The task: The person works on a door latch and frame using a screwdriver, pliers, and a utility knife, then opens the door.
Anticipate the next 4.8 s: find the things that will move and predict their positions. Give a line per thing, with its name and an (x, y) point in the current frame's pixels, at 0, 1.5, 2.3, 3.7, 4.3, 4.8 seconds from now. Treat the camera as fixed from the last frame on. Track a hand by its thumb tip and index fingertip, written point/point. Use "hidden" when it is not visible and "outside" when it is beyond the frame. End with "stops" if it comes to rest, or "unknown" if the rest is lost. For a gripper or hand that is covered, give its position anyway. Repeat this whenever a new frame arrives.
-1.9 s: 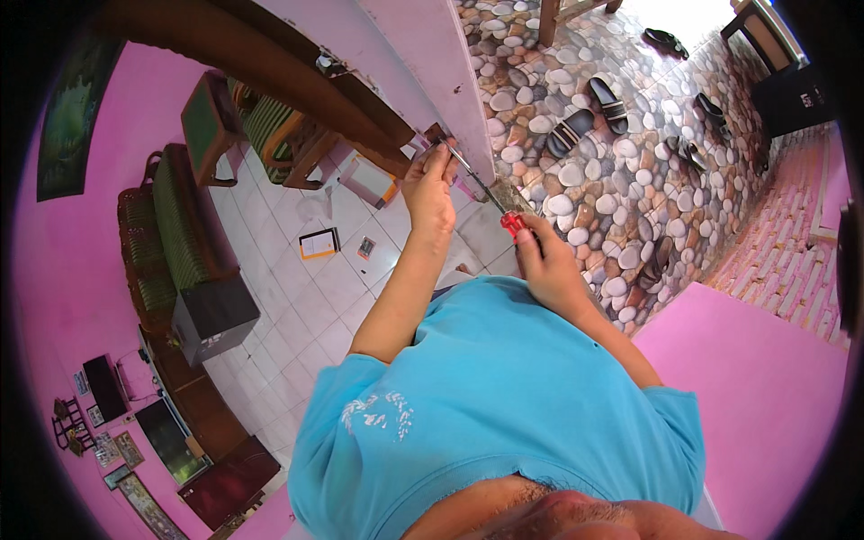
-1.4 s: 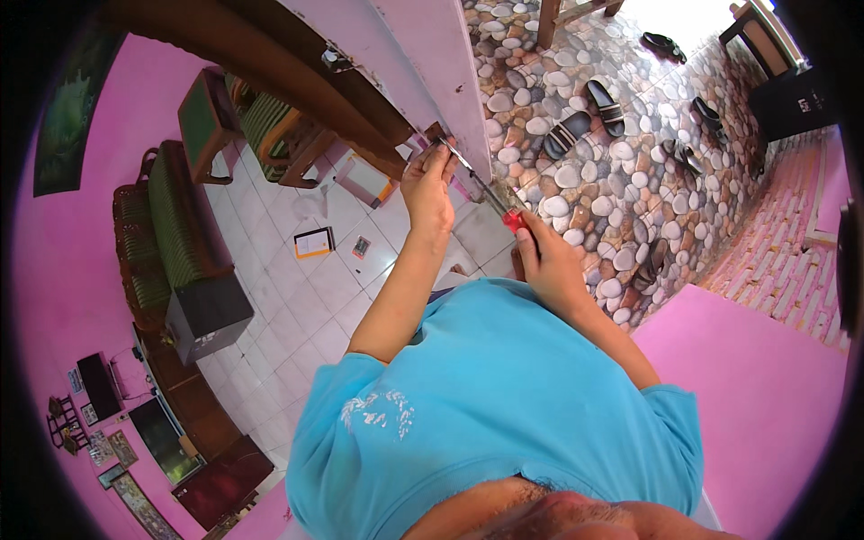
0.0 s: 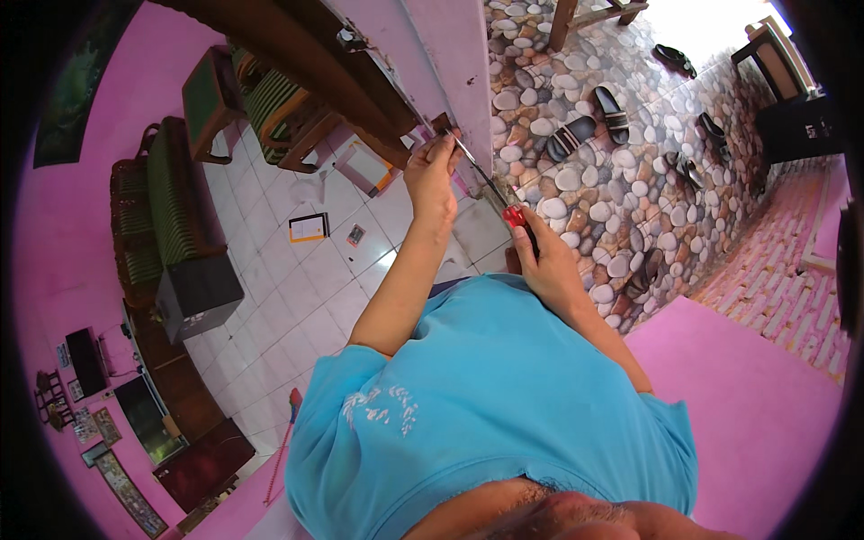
red and black screwdriver: (508, 209) (513, 208) (505, 209) (514, 205) (508, 207) (528, 215)
right hand: (521, 230)/(522, 209) (540, 214)/(518, 220) (522, 229)/(521, 215) (534, 211)/(520, 222) (524, 214)/(516, 213) (548, 222)/(536, 233)

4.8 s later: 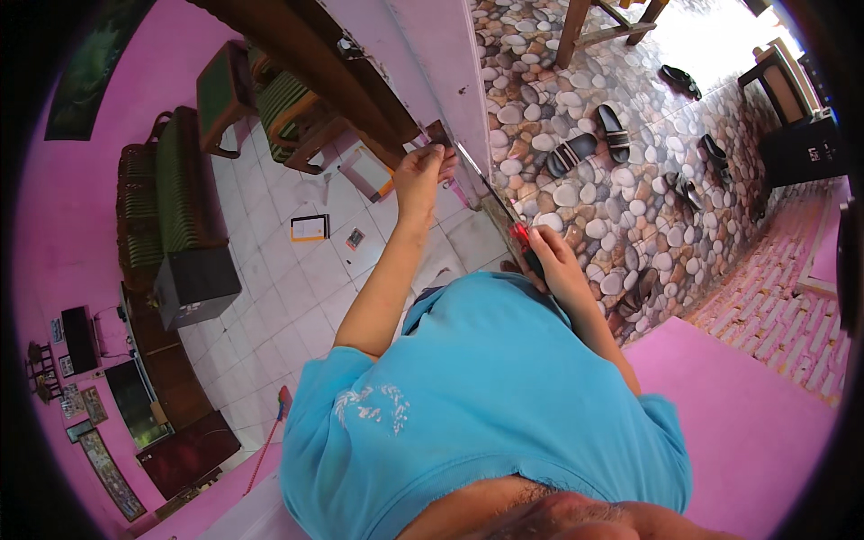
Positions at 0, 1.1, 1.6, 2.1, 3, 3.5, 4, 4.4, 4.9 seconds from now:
red and black screwdriver: (514, 223) (429, 236) (411, 258) (338, 253) (326, 248) (299, 247) (321, 240) (312, 229) (314, 207)
white paneled door: hidden (441, 491) (441, 491) (441, 491) (447, 511) (420, 496) (489, 407) (536, 379) (590, 340)
left hand: (441, 146)/(442, 153) (440, 218)/(462, 228) (414, 266)/(406, 272) (339, 259)/(342, 252) (323, 250)/(321, 249) (301, 251)/(300, 255) (320, 245)/(319, 247) (314, 232)/(313, 238) (318, 208)/(316, 216)
right hand: (533, 231)/(521, 241) (448, 281)/(457, 271) (402, 378)/(395, 379) (371, 425)/(373, 417) (342, 419)/(357, 421) (303, 394)/(317, 387) (337, 325)/(347, 345) (367, 251)/(384, 276) (437, 190)/(451, 222)

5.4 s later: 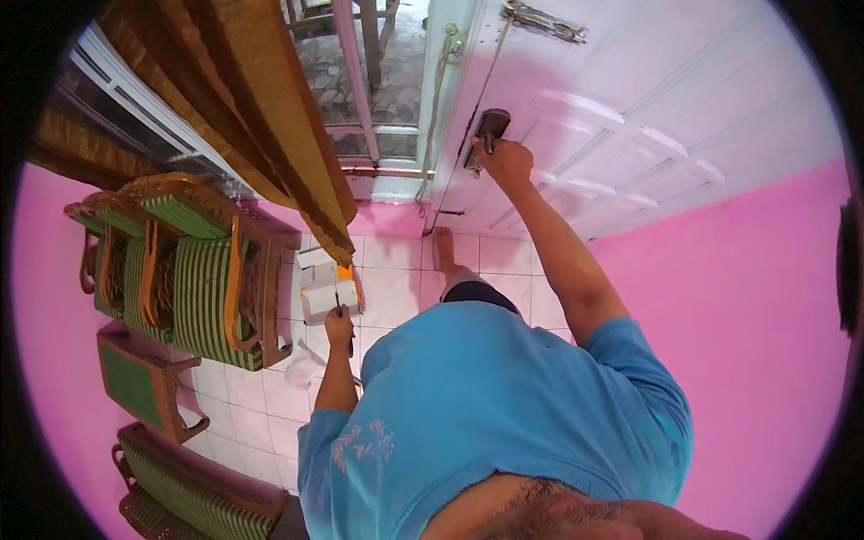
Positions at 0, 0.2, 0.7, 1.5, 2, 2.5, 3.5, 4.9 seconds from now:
red and black screwdriver: (340, 312) (340, 287) (340, 342) (344, 368) (348, 372) (361, 365) (395, 364) (471, 446)
white paneled door: (607, 135) (604, 139) (605, 136) (607, 133) (604, 157) (617, 203) (664, 315) (674, 307)
left hand: (347, 303)/(349, 313) (348, 281)/(350, 291) (346, 335)/(349, 346) (350, 363)/(350, 373) (355, 369)/(357, 380) (367, 365)/(369, 376) (403, 361)/(409, 363) (503, 467)/(501, 455)
right hand: (475, 139)/(497, 157) (479, 146)/(502, 157) (491, 163)/(502, 152) (481, 141)/(488, 148) (492, 199)/(502, 203) (523, 303)/(541, 303) (620, 425)/(631, 409) (496, 461)/(502, 455)

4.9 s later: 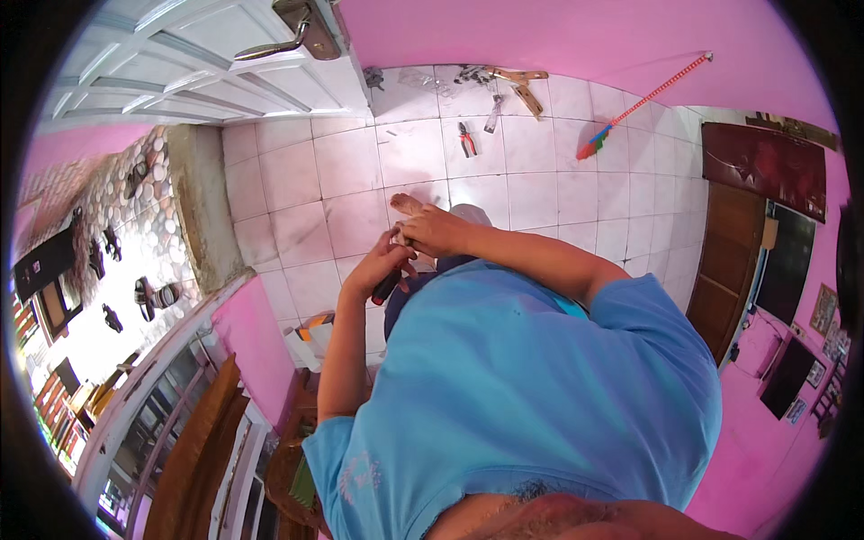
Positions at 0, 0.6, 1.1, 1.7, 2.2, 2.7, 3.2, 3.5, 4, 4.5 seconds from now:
red and black screwdriver: (397, 270) (491, 165) (487, 120) (479, 122) stops
red-handled pliers: (467, 140) (467, 140) (467, 140) (461, 149) (438, 244) (311, 304) (212, 275) (182, 280) (186, 321) (162, 378)
left hand: (407, 246)/(405, 232) (394, 270)/(393, 277) (419, 259)/(398, 265) (412, 258)/(392, 262) (411, 243)/(414, 237) (284, 312)/(290, 296) (200, 359)/(212, 360) (157, 378)/(165, 389) (149, 383)/(156, 393) (126, 414)/(121, 415)
right hand: (411, 241)/(404, 231) (497, 170)/(501, 164) (490, 131)/(492, 128) (461, 156)/(474, 151) (452, 261)/(446, 240) (330, 310)/(338, 313) (225, 282)/(232, 278) (195, 286)/(201, 283) (188, 326)/(199, 325) (163, 372)/(174, 384)

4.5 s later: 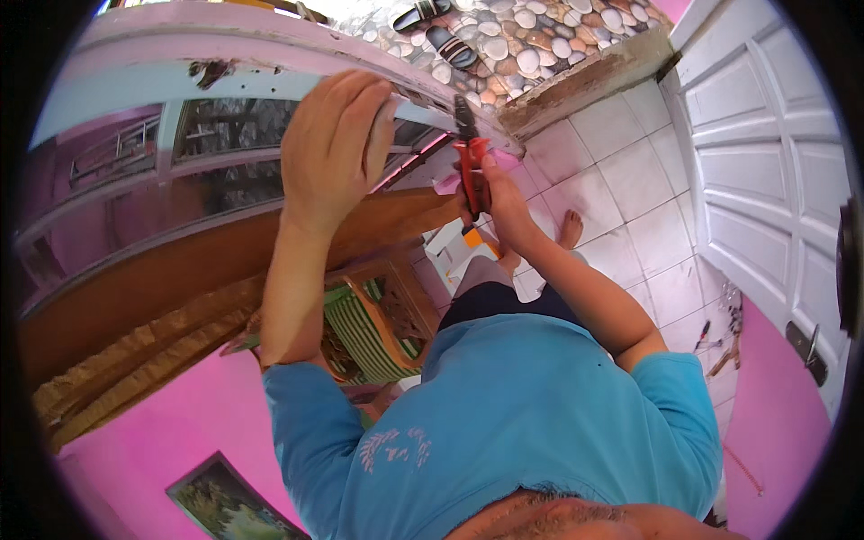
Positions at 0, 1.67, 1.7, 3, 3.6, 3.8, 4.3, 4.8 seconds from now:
red-handled pliers: (471, 153) (475, 144) (447, 149) (479, 136) (435, 146) (413, 142) (456, 141) (430, 146)
right hand: (490, 159)/(458, 173) (468, 160)/(438, 134) (449, 161)/(421, 143) (473, 155)/(434, 151) (432, 160)/(415, 148) (425, 160)/(410, 148) (423, 153)/(418, 142) (431, 163)/(409, 152)

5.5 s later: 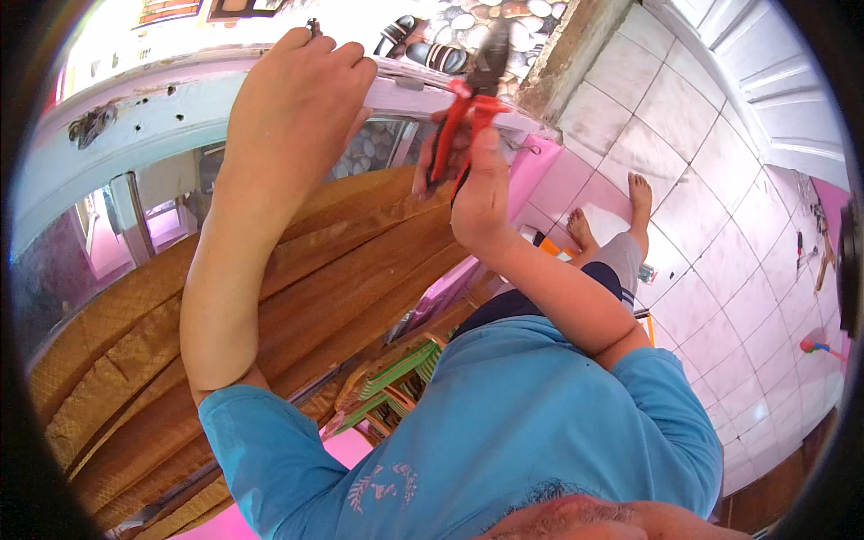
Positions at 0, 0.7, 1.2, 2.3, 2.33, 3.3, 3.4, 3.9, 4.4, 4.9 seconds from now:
red-handled pliers: (474, 108) (440, 127) (464, 125) (419, 134) (414, 142) (461, 138) (427, 138) (436, 142) (413, 139) (411, 140)
left hand: (356, 104)/(355, 77) (359, 106)/(354, 77) (358, 110)/(353, 77) (357, 106)/(351, 77) (356, 108)/(351, 77) (396, 86)/(359, 71) (399, 85)/(361, 68) (389, 82)/(364, 58) (377, 32)/(384, 9) (372, 29)/(376, 12)
right hand: (477, 134)/(427, 130) (442, 140)/(414, 143) (440, 146)/(409, 146) (428, 157)/(413, 159) (419, 159)/(410, 162) (448, 154)/(417, 164) (445, 153)/(416, 169) (455, 150)/(424, 162) (434, 158)/(413, 156) (421, 158)/(411, 163)

